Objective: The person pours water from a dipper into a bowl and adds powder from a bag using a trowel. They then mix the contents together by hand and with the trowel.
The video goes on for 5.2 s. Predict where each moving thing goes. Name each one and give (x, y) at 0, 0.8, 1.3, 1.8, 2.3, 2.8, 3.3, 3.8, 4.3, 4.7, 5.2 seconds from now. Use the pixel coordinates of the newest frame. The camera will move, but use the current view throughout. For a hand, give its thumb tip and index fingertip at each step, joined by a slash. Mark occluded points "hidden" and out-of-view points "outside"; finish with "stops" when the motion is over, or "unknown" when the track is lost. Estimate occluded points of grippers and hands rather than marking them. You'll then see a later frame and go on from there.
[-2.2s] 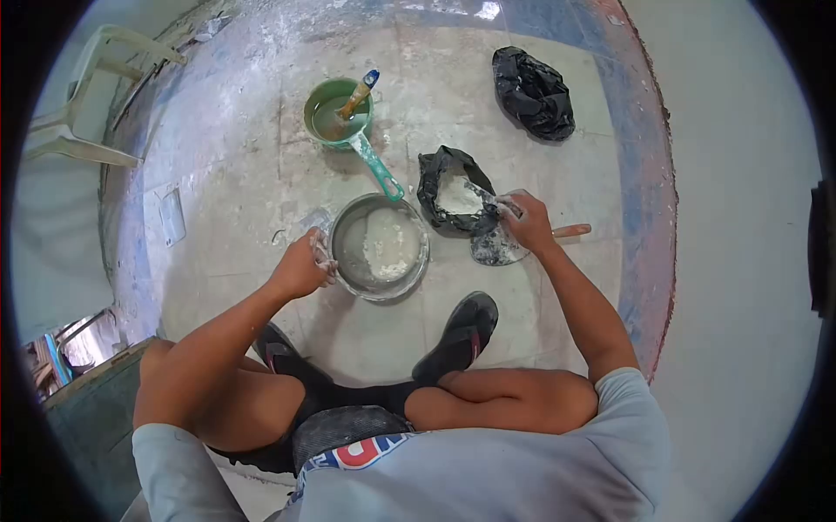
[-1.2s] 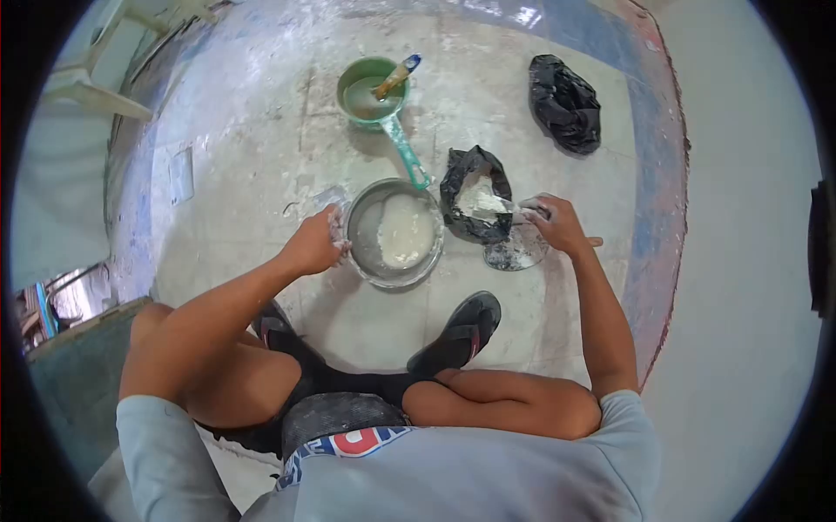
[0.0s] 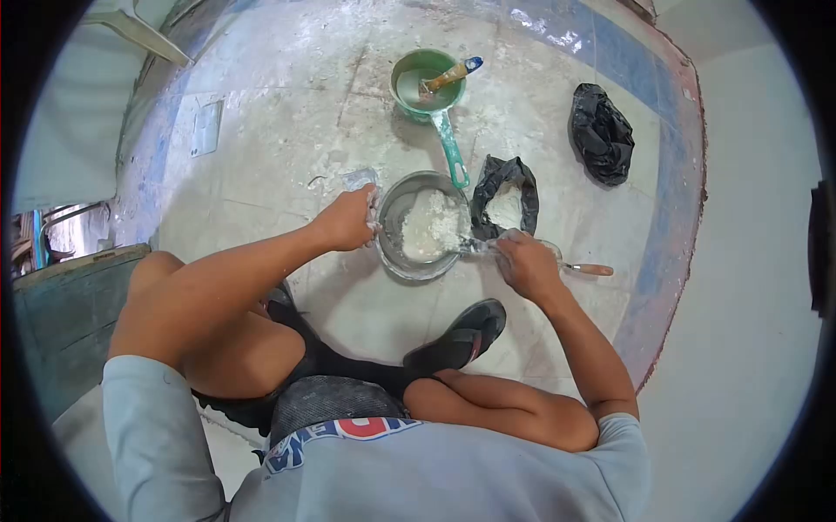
small metal putty knife: (481, 247) (536, 212) (517, 205) (534, 222) (472, 227) (466, 210) (472, 226) (521, 241) (536, 212) (539, 215) (494, 232)
right hand: (500, 253)/(497, 246) (546, 224)/(551, 214) (522, 213)/(524, 204) (547, 237)/(548, 225) (492, 237)/(490, 224) (477, 226)/(478, 211) (498, 242)/(491, 229) (530, 251)/(536, 245) (542, 223)/(546, 218) (547, 231)/(552, 224) (513, 250)/(516, 237)

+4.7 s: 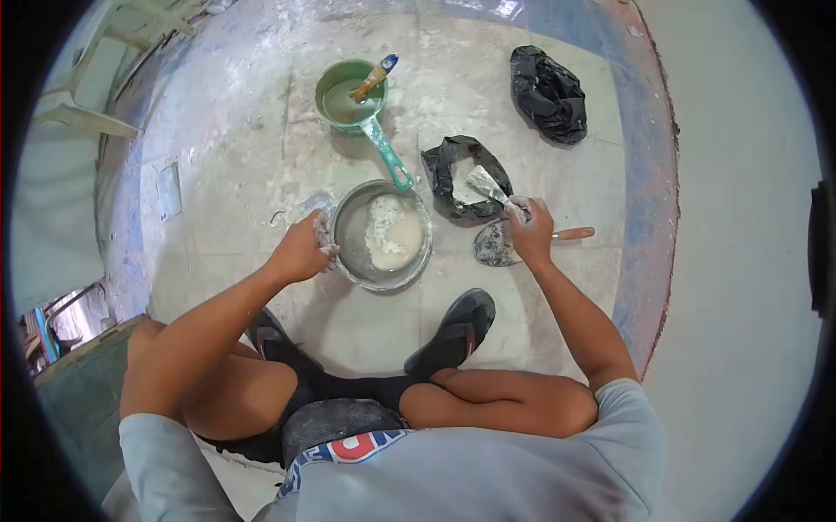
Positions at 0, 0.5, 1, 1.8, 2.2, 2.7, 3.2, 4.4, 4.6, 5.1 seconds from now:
small metal putty knife: (499, 194) (450, 226) (442, 232) (437, 230) (505, 181) (498, 190) (494, 207) (426, 229) (437, 228) (447, 217)
right hand: (510, 208)/(514, 200) (475, 239)/(474, 225) (465, 243)/(465, 229) (463, 242)/(460, 231) (527, 192)/(523, 181) (515, 196)/(510, 186) (511, 209)/(501, 200) (454, 232)/(449, 221) (465, 232)/(462, 217) (478, 226)/(474, 215)

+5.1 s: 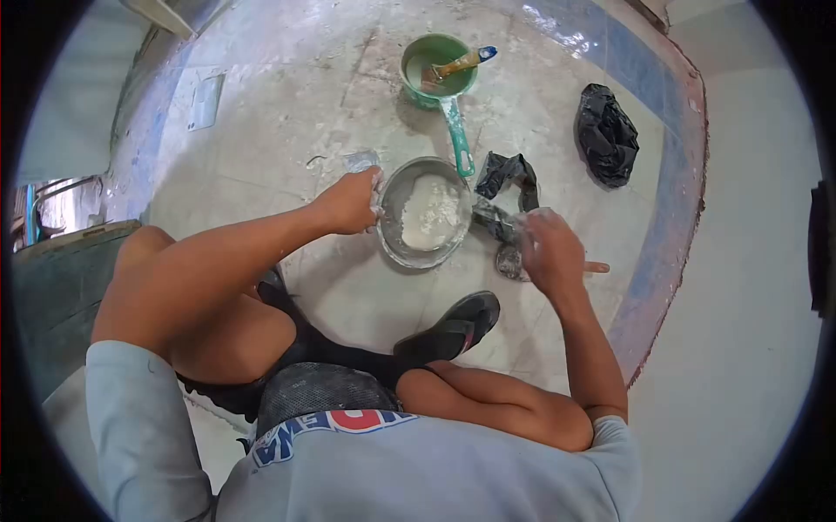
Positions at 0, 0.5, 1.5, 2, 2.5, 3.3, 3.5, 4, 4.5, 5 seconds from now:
small metal putty knife: (499, 215) (533, 219) (522, 204) (489, 218) (466, 202) (534, 218) (536, 211) (525, 197) (521, 213) (478, 226)
right hand: (525, 233)/(524, 222) (547, 230)/(546, 220) (537, 218)/(539, 207) (513, 231)/(512, 218) (485, 212)/(488, 204) (546, 235)/(549, 228) (544, 226)/(548, 219) (530, 206)/(533, 197) (535, 230)/(538, 219) (503, 241)/(502, 228)

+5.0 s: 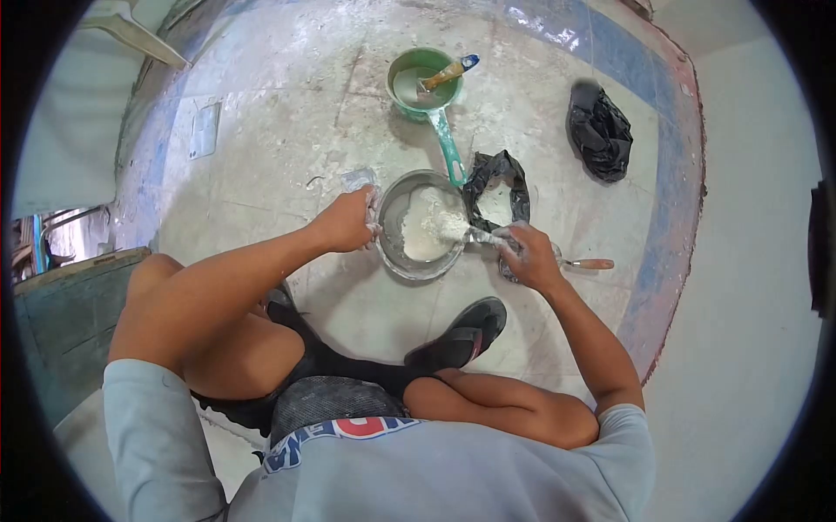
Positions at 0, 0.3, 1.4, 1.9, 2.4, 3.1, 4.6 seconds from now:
small metal putty knife: (475, 234) (472, 222) (491, 221) (529, 210) (520, 194) (511, 228) (464, 214)
right hand: (501, 247)/(499, 234) (494, 238)/(495, 225) (515, 235)/(515, 225) (540, 226)/(544, 221) (525, 201)/(530, 194) (526, 244)/(529, 234) (491, 224)/(486, 213)

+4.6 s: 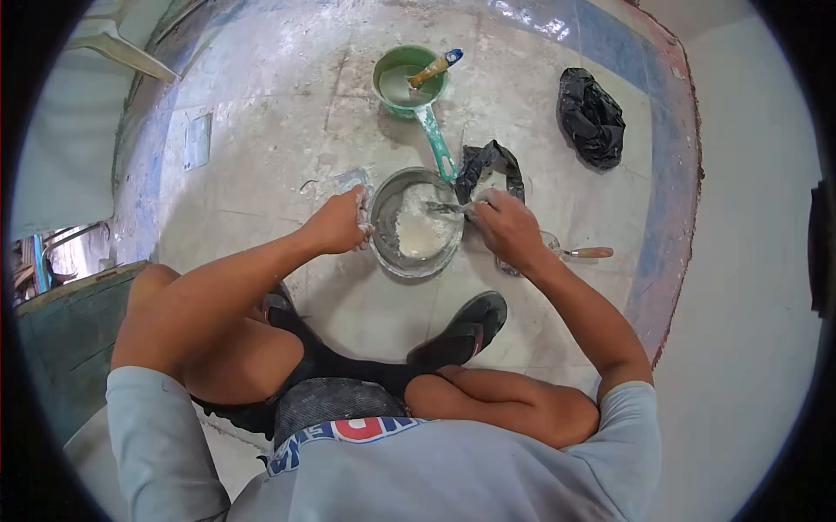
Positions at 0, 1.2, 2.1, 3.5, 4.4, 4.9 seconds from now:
small metal putty knife: (456, 209) (558, 188) (531, 188) (454, 241) (451, 211) (522, 208)
right hand: (485, 218)/(478, 207) (536, 206)/(536, 217) (541, 205)/(548, 198) (478, 247)/(480, 232) (472, 221)/(472, 206) (538, 219)/(541, 207)

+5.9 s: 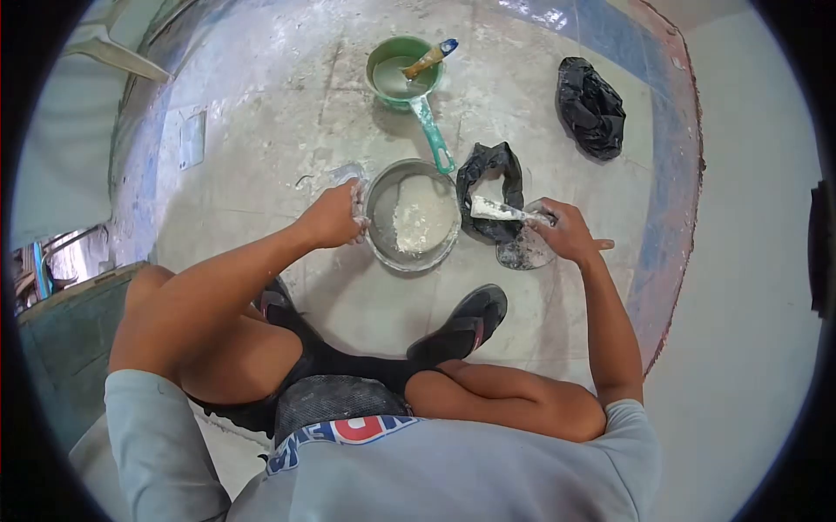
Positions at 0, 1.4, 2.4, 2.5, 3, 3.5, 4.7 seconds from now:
small metal putty knife: (507, 213) (462, 231) (508, 188) (513, 203) (507, 215) (466, 206) (439, 196)
right hand: (531, 224)/(531, 212) (481, 246)/(481, 229) (517, 197)/(520, 182) (519, 211)/(523, 195) (533, 224)/(531, 212) (492, 212)/(497, 193) (460, 204)/(462, 190)

